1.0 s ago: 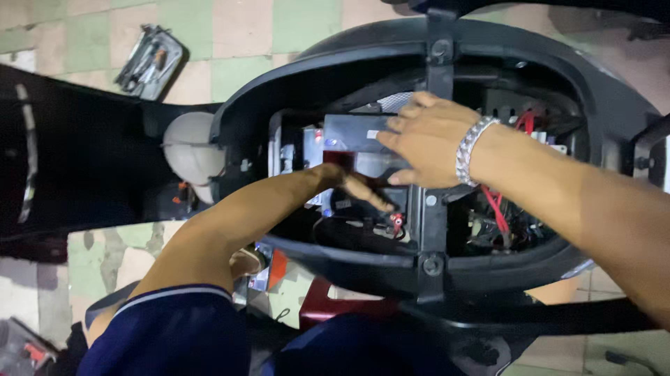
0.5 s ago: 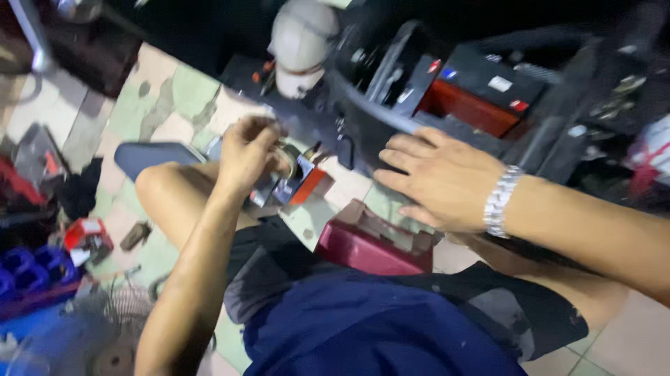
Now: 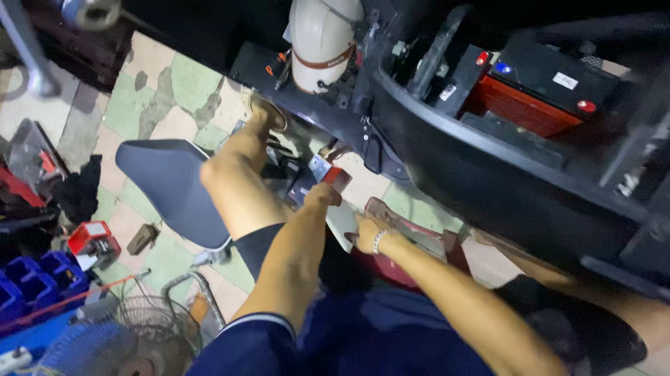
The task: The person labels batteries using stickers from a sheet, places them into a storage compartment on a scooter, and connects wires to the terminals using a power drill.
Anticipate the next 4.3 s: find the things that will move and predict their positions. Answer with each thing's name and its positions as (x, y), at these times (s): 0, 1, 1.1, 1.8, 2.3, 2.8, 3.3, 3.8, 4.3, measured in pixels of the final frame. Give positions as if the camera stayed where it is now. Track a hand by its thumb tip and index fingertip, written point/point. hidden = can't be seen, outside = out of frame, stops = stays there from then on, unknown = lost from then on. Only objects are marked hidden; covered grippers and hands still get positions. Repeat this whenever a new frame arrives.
black and orange battery: (320, 180) (355, 239) (353, 238) (322, 203) outside outside (622, 123) (564, 119) (564, 119)
left hand: (335, 202)/(328, 196) (378, 205)/(362, 184) (376, 209)/(360, 187) (328, 221)/(342, 189) outside/(491, 270) (669, 131)/outside (585, 133)/(609, 103) (591, 41)/(602, 4) (421, 249)/(413, 243)
right hand: (351, 239)/(359, 220) (354, 239)/(360, 237) (355, 241)/(358, 236) (351, 220)/(350, 175) outside outside outside outside (639, 117)/(655, 69)

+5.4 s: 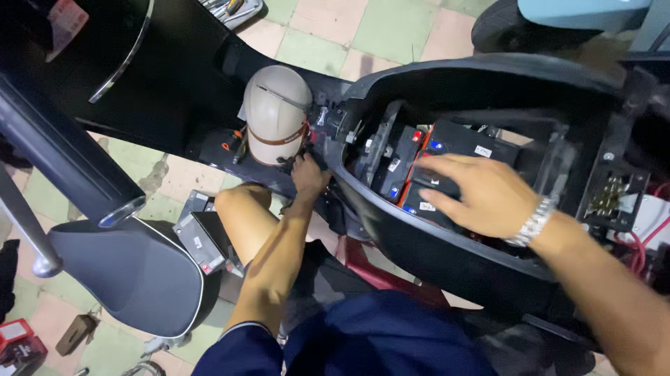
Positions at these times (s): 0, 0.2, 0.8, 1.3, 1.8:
gray and red cordless drill: (319, 134) (322, 127) (310, 108) (498, 133) (516, 135)
left hand: (333, 167)/(306, 154) (333, 163)/(313, 153) (309, 156)/(293, 140) (357, 187)/(359, 183) (330, 140)/(327, 137)
right hand: (427, 194)/(421, 161) (416, 191)/(412, 162) (419, 190)/(415, 162) (481, 149)/(460, 139) (499, 170)/(478, 148)

